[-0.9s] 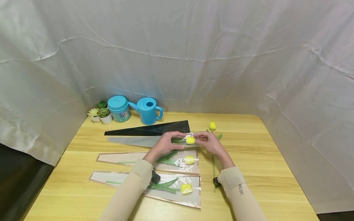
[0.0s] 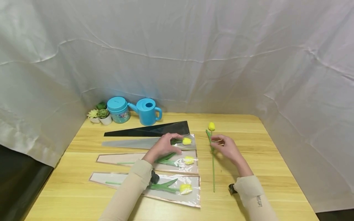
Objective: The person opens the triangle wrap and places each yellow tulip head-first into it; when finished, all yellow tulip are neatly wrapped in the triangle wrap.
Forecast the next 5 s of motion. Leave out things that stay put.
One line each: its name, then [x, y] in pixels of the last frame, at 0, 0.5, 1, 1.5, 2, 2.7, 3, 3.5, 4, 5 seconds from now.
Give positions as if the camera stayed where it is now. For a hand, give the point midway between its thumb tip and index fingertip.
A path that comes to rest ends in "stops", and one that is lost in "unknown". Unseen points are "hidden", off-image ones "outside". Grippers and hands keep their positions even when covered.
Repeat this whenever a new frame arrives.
left hand: [184, 145] [184, 143] [183, 143] [183, 143] [182, 143] [183, 129] [185, 123] [185, 128] [185, 129] [183, 125]
right hand: [212, 141] [216, 148] [215, 151] [213, 152] stops

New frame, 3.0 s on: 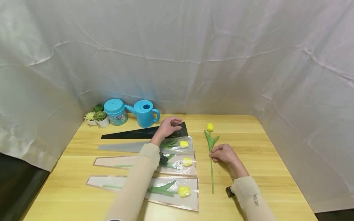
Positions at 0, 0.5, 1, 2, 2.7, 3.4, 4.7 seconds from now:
yellow tulip with green stem: [211, 152] [211, 152] [211, 152] [211, 152] [212, 151] [214, 139] [226, 125]
right hand: [212, 154] [211, 155] [212, 155] [212, 155] [213, 153] [215, 140] [224, 124]

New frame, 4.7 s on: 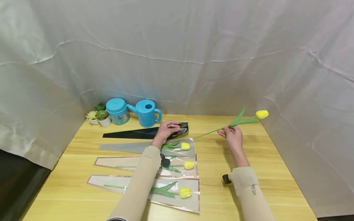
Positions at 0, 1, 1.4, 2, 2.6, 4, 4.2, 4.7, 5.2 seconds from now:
yellow tulip with green stem: [230, 126] [229, 124] [222, 124] [213, 125] [205, 127] [201, 131] [199, 134] stops
black triangular flower wrap: [149, 133] [149, 133] [150, 134] [150, 133] [151, 133] [156, 134] stops
left hand: [181, 126] [181, 127] [181, 127] [181, 128] [183, 127] [189, 129] stops
right hand: [226, 126] [226, 123] [219, 124] [210, 126] [203, 127] [199, 133] [200, 135] [214, 126] [224, 123]

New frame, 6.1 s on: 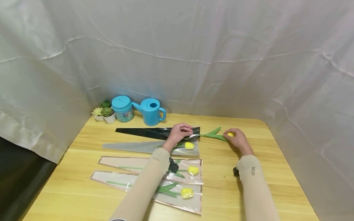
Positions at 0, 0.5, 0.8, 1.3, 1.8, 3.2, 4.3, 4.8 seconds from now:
yellow tulip with green stem: [202, 135] [203, 135] [204, 133] [202, 132] [197, 133] [192, 135] [188, 134] [187, 134]
right hand: [225, 135] [226, 135] [226, 132] [222, 131] [217, 131] [214, 133] [208, 131] [207, 131]

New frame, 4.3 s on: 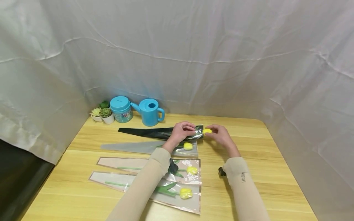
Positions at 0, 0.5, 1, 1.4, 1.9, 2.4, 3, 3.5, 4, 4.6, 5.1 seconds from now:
yellow tulip with green stem: [187, 134] [186, 134] [186, 133] [187, 133] [187, 133] [186, 133] [184, 133] [182, 133] [180, 133] [178, 134] [176, 134]
left hand: [197, 130] [196, 130] [187, 130] [190, 131] [188, 130] [189, 130] [190, 130] [190, 130] [189, 130] [187, 130] [185, 129]

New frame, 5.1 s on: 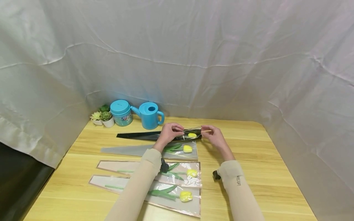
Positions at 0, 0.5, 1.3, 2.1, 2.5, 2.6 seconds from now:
left hand: [185, 131] [184, 132] [183, 133] [182, 129] [175, 122] [170, 119]
right hand: [202, 129] [199, 130] [197, 133] [199, 132] [208, 124] [211, 122]

